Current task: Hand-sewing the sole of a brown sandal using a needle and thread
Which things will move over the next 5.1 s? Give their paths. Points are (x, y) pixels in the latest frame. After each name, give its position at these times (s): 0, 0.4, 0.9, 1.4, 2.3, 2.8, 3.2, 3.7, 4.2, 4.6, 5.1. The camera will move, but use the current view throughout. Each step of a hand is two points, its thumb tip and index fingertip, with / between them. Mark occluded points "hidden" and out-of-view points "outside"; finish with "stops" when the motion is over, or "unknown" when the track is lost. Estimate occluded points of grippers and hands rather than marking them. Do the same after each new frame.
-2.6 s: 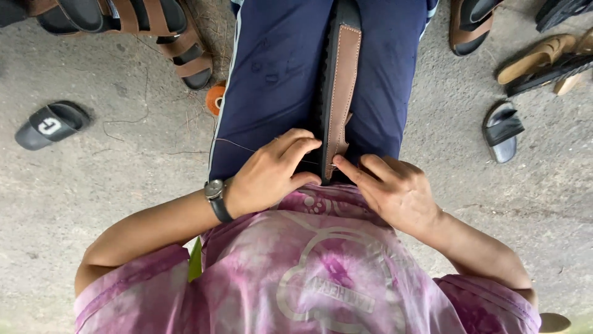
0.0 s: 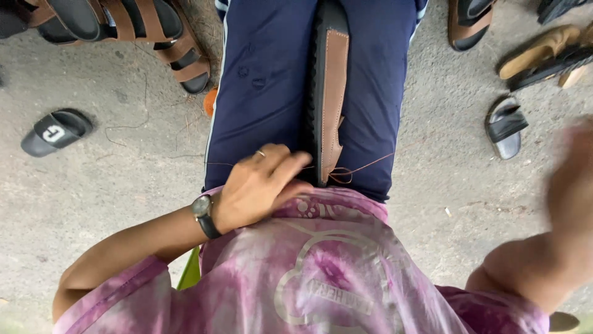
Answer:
brown sandal with black sole: (330, 93) (332, 79) (333, 86) (331, 87) (319, 90) (326, 94) (326, 97) (331, 97) (332, 93) (329, 95) (335, 95)
sewing awl needle: hidden (366, 188) (340, 163) (333, 162) (329, 161) (325, 164) (321, 167) (323, 167) (326, 167) (328, 168) (352, 175)
orange-brown sewing thread: (357, 170) (333, 177) (283, 162) (240, 149) (240, 149) (320, 169) (317, 161) (327, 163) (328, 161) (328, 162) (361, 166)
left hand: (312, 189)/(305, 156) (324, 134)/(340, 158) (308, 157)/(310, 120) (328, 173)/(318, 138) (324, 180)/(305, 148) (317, 178)/(310, 143) (317, 171)/(305, 149) (320, 172)/(311, 144) (326, 169)/(316, 136) (321, 173)/(312, 143) (331, 184)/(331, 185)
right hand: (581, 146)/(573, 127) (354, 188)/(346, 180) (362, 170)/(335, 156) (346, 169)/(333, 155) (340, 170)/(330, 156) (353, 172)/(334, 159) (336, 174)/(327, 166) (349, 179)/(335, 162) (351, 169)/(333, 159) (341, 171)/(332, 159) (372, 183)/(354, 175)

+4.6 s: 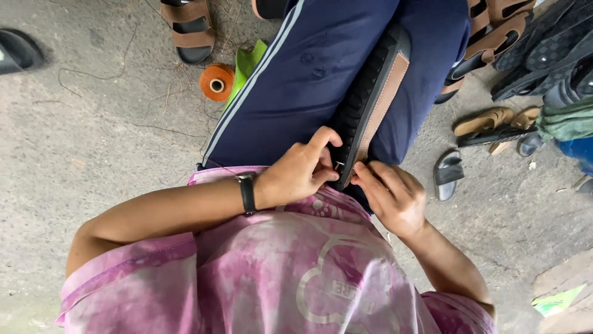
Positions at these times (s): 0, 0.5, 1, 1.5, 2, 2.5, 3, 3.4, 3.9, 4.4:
brown sandal with black sole: (373, 104) (378, 105) (366, 110) (393, 102) (380, 102) (374, 100) (382, 98) (384, 99) (386, 101) (379, 100)
sewing awl needle: (350, 171) (369, 182) (425, 183) (376, 190) (363, 167) (344, 165) (368, 172) (356, 180) (372, 184) (366, 164)
orange-brown sewing thread: (337, 167) (368, 177) (372, 170) (331, 142) (265, 113) (265, 113) (266, 133) (266, 148) (267, 147) (327, 120)
left hand: (338, 176)/(338, 145) (353, 186)/(351, 187) (332, 195)/(330, 169) (389, 52)/(371, 97) (342, 175)/(351, 134) (341, 176)/(325, 153) (351, 169)/(356, 151) (354, 184)/(345, 184) (351, 165)/(331, 174) (366, 47)/(355, 63)
right hand: (362, 177)/(357, 164) (385, 194)/(372, 182) (435, 202)/(436, 185) (360, 179)/(352, 174) (376, 181)/(360, 159) (347, 175)/(351, 160) (396, 181)/(376, 158) (380, 188)/(368, 177) (364, 199)/(379, 163) (373, 175)/(368, 153)

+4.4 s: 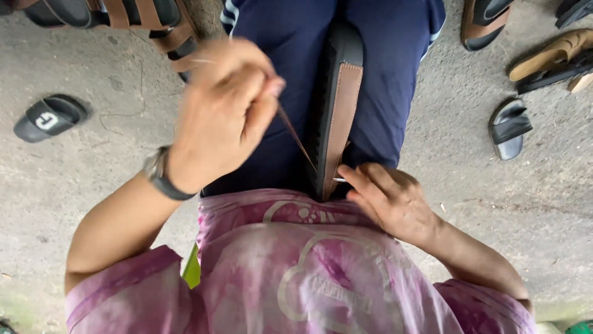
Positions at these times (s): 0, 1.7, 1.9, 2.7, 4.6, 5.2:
brown sandal with black sole: (339, 111) (336, 111) (335, 114) (339, 113) (343, 112) (352, 105)
sewing awl needle: (343, 180) hidden hidden (341, 176) hidden (370, 184)
orange-brown sewing thread: (296, 137) (359, 186) (367, 158) (290, 135) hidden (318, 136)
left hand: (281, 81)/(279, 97) (324, 198)/(303, 205) (321, 206)/(311, 182) (298, 111)/(279, 106) (328, 203)/(325, 169) (316, 37)/(321, 84)
right hand: (352, 190)/(342, 168) (498, 216)/(470, 192) (483, 180)/(470, 183) (359, 183)/(339, 164) unknown

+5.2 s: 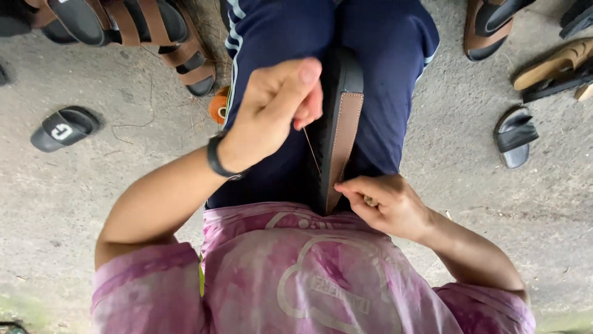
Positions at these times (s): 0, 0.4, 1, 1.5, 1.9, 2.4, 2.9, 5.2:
brown sandal with black sole: (341, 130) (338, 132) (336, 128) (333, 130) (329, 132) (336, 132) stops
sewing awl needle: (365, 199) (347, 179) (334, 176) (326, 175) (331, 177) (349, 183) (316, 178) (358, 195)
orange-brown sewing thread: (312, 153) (242, 148) (242, 148) (242, 148) (307, 175) (227, 177) hidden (240, 173)
left hand: (304, 69)/(312, 109) (318, 194)/(316, 148) (321, 200)/(308, 162) (321, 196)/(320, 146) (300, 184)/(308, 176) (317, 201)/(296, 175) (294, 208)/(309, 204) (319, 192)/(305, 198)
right hand: (348, 192)/(339, 185) (368, 185)/(339, 173) (347, 192)/(338, 174) (340, 184)/(330, 172) (336, 185)/(335, 171) (353, 186)/(333, 176) (340, 182)/(315, 171) (354, 214)/(358, 178)

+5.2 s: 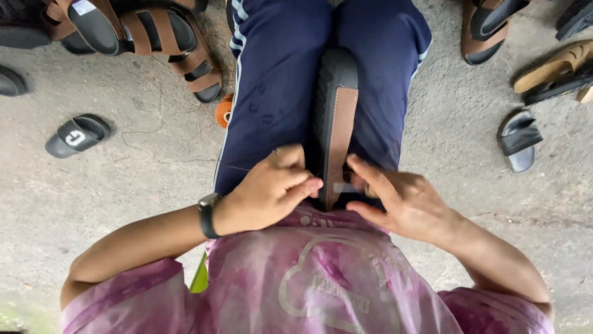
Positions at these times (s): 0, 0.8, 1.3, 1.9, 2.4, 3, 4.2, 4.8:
sewing awl needle: (356, 188) (350, 168) (336, 167) (359, 168) (368, 179) (379, 192) (339, 161) (350, 172)
orange-brown sewing thread: (243, 168) (257, 121) (257, 121) (236, 173) (360, 176) (319, 149) hidden (255, 160)
left hand: (318, 185)/(305, 191) (325, 182)/(325, 131) (331, 181)/(328, 138) (323, 174)/(323, 158) (333, 200)/(327, 192) (329, 104)/(343, 136) (304, 171)/(316, 171) (337, 183)/(338, 178)
right hand: (353, 208)/(355, 171) (373, 172)/(343, 163) (346, 175)/(339, 162) (381, 174)/(351, 158) (449, 201)/(445, 189) (362, 183)/(352, 178) (342, 170)/(347, 158) (367, 183)/(360, 172)

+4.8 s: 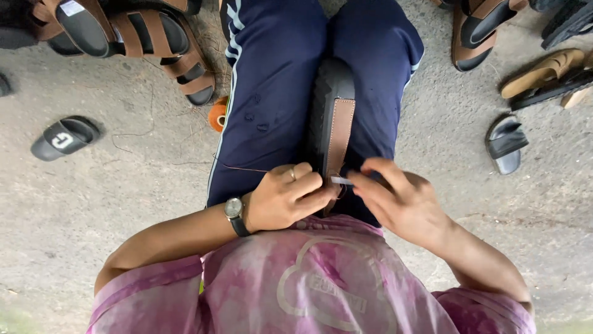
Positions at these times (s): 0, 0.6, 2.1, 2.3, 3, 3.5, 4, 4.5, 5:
brown sandal with black sole: (333, 135) (333, 136) (333, 133) (334, 134) (327, 134) (339, 133) (337, 127) (337, 125) (321, 125)
sewing awl needle: (345, 181) (359, 193) (337, 163) (348, 167) (364, 182) (376, 193) (342, 160) (341, 154) (338, 158)
orange-brown sewing thread: (250, 170) (343, 180) (221, 170) (316, 163) (363, 160) (359, 153) (298, 137) (367, 140) (368, 147)
left hand: (332, 192)/(333, 187) (316, 174)/(318, 185) (303, 184)/(313, 189) (312, 168)/(309, 152) (325, 185)/(307, 192) (321, 142)/(343, 155) (268, 69)/(282, 46) (324, 166)/(321, 130) (312, 180)/(307, 177)
right hand: (361, 192)/(355, 182) (352, 200)/(355, 165) (341, 171)/(347, 163) (354, 175)/(338, 156) (522, 146)/(534, 143) (362, 189)/(350, 179) (367, 159)/(343, 151) (372, 164)/(345, 149) (340, 170)/(343, 154)

